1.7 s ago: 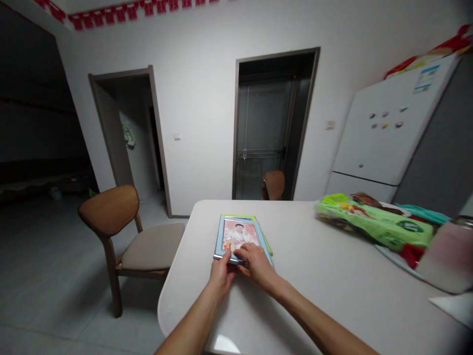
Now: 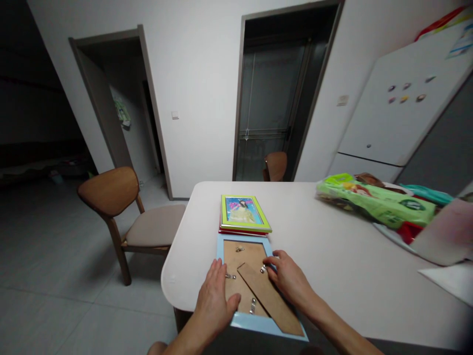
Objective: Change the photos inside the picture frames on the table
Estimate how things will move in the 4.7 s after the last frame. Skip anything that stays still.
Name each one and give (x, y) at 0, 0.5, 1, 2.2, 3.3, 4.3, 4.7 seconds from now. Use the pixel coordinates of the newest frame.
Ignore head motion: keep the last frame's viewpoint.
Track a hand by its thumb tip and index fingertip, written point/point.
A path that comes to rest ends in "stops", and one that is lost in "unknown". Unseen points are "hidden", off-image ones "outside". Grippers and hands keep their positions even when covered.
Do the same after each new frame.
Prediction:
light blue picture frame: (253, 280) (251, 278) (250, 277) (261, 284) (263, 283) (275, 289) (278, 291)
brown backing board with stand: (251, 278) (251, 278) (249, 276) (197, 274) (190, 275) stops
pink portrait photo with beige paper back: hidden hidden hidden (264, 280) (261, 280) (229, 278) (232, 280)
left hand: (233, 295)/(225, 264) (224, 290)/(224, 263) (225, 290)/(224, 263) (181, 266)/(182, 257) (211, 285)/(210, 264) (202, 283)/(199, 255) (221, 306)/(223, 273)
right hand: (270, 266)/(264, 262) (229, 269)/(228, 274) (261, 308)/(252, 304) (278, 268)/(277, 262) (282, 265)/(280, 247) (293, 266)/(292, 258) (267, 266)/(264, 253)

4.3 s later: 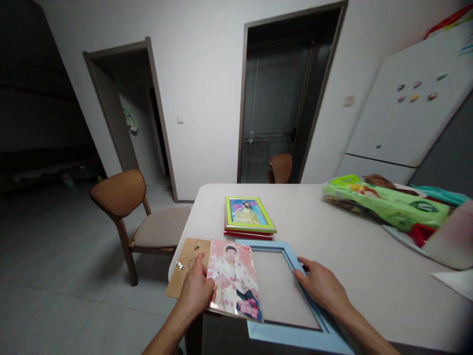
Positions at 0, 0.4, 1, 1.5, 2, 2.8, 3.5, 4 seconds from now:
light blue picture frame: (279, 288) (281, 288) (281, 288) (281, 289) (277, 280) (273, 276) stops
brown backing board with stand: (191, 269) (191, 269) (191, 269) (191, 269) (191, 269) (195, 272) (242, 268) (268, 271)
pink portrait photo with beige paper back: (234, 278) (236, 279) (248, 262) (283, 284) (275, 276) (275, 276) (275, 276) hidden
left hand: (208, 281)/(205, 254) (226, 303)/(228, 271) (242, 270)/(241, 255) (278, 352)/(266, 294) (268, 340)/(265, 295) (203, 317)/(206, 274) (237, 308)/(236, 270) (266, 307)/(263, 291)
right hand: (297, 266)/(296, 259) (271, 265)/(268, 253) (263, 254)/(263, 242) (296, 262)/(291, 247) (288, 256)/(282, 246) (228, 274)/(225, 263) (263, 290)/(250, 261) (287, 296)/(275, 278)

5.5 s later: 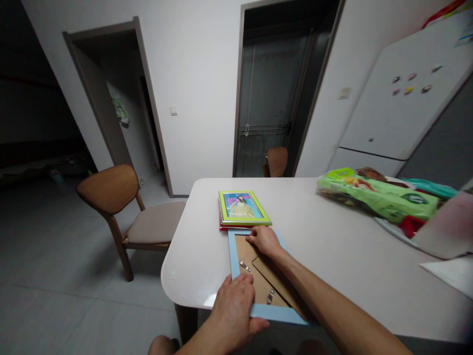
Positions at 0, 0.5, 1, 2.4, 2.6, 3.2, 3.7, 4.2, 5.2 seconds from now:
light blue picture frame: (263, 272) (263, 275) (265, 272) (309, 256) (341, 251) (336, 253) stops
pink portrait photo with beige paper back: hidden hidden hidden (313, 250) (340, 249) (336, 251) stops
lime green picture frame: (242, 207) (242, 207) (242, 207) (242, 207) (242, 207) (242, 207) (242, 207) (259, 240) (249, 275)
left hand: (270, 329)/(259, 289) (267, 332)/(257, 284) (264, 331)/(257, 291) (319, 279)/(294, 248) (311, 273)/(298, 240) (325, 288)/(312, 253) (239, 228)/(237, 229) (255, 254)/(250, 239) (258, 304)/(258, 276)
right hand: (248, 237)/(252, 240) (245, 245)/(247, 248) (243, 266)/(242, 274) (323, 262)/(318, 250) (363, 247)/(362, 235) (356, 245)/(347, 241) (248, 230)/(243, 222) (270, 225)/(270, 214) (275, 270)/(265, 254)

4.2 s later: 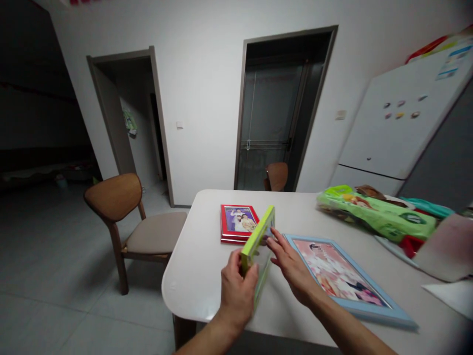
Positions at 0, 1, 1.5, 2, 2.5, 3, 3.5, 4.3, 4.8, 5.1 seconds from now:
lime green picture frame: (259, 251) (250, 287) (251, 290) (248, 286) (250, 289) (250, 290) (248, 285) (256, 299) (252, 288) (256, 290)
brown backing board with stand: hidden (249, 285) (248, 287) (248, 287) (248, 287) (248, 287) (247, 285) (234, 277) (190, 273) (192, 277)
left hand: (255, 264)/(251, 250) (257, 317)/(258, 288) (223, 288)/(222, 262) (222, 289)/(221, 263) (222, 290)/(222, 262) (222, 288)/(221, 262) (222, 288)/(220, 264) (222, 266)/(223, 264) (179, 263)/(177, 267) (178, 268)/(176, 272)
right hand: (270, 237)/(269, 226) (275, 283)/(265, 267) (263, 275)/(257, 269) (227, 276)/(227, 281) (239, 255)/(237, 254) (247, 289)/(234, 274) (250, 316)/(248, 317) (242, 281)/(238, 265) (271, 278)/(270, 262) (275, 278)/(272, 262)

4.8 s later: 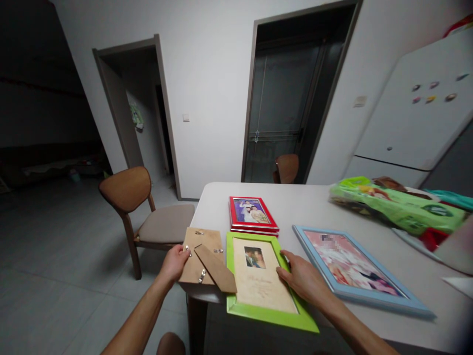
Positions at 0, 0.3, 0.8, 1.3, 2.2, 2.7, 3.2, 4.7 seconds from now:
lime green picture frame: (263, 275) (267, 277) (277, 269) (277, 268) (278, 273) stops
yellow dress photo with beige paper back: (262, 273) (262, 273) (270, 265) (242, 256) (239, 266) (240, 244) (278, 263) (276, 272)
left hand: (192, 250)/(190, 253) (191, 254)/(189, 258) (266, 273)/(258, 251) (246, 243)/(243, 220) (219, 264)/(219, 249) (246, 270)/(248, 245) (258, 262)/(245, 241) (195, 299)/(198, 265)
right hand: (282, 266)/(281, 251) (287, 266)/(283, 251) (294, 257)/(293, 241) (289, 251)/(293, 237) (268, 255)/(265, 244) (254, 235)/(247, 231) (292, 254)/(285, 236) (214, 290)/(212, 268)

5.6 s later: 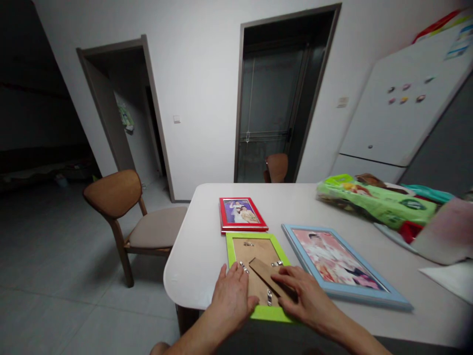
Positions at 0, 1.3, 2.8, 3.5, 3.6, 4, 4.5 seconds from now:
lime green picture frame: (260, 271) (261, 269) (252, 271) (255, 273) (255, 273) (266, 266) (345, 232)
brown backing board with stand: (259, 270) (261, 267) (248, 269) (252, 271) (252, 271) (271, 265) hidden
left hand: (259, 300)/(252, 273) (268, 331)/(256, 283) (259, 334)/(252, 292) (257, 331)/(250, 296) (267, 337)/(257, 295) (286, 313)/(282, 286) (334, 259)/(308, 230)
right hand: (284, 296)/(268, 278) (274, 300)/(264, 298) (243, 276)/(238, 275) (245, 237)/(247, 239) (247, 236)/(250, 240) (298, 250)/(291, 250) (349, 245)/(347, 234)

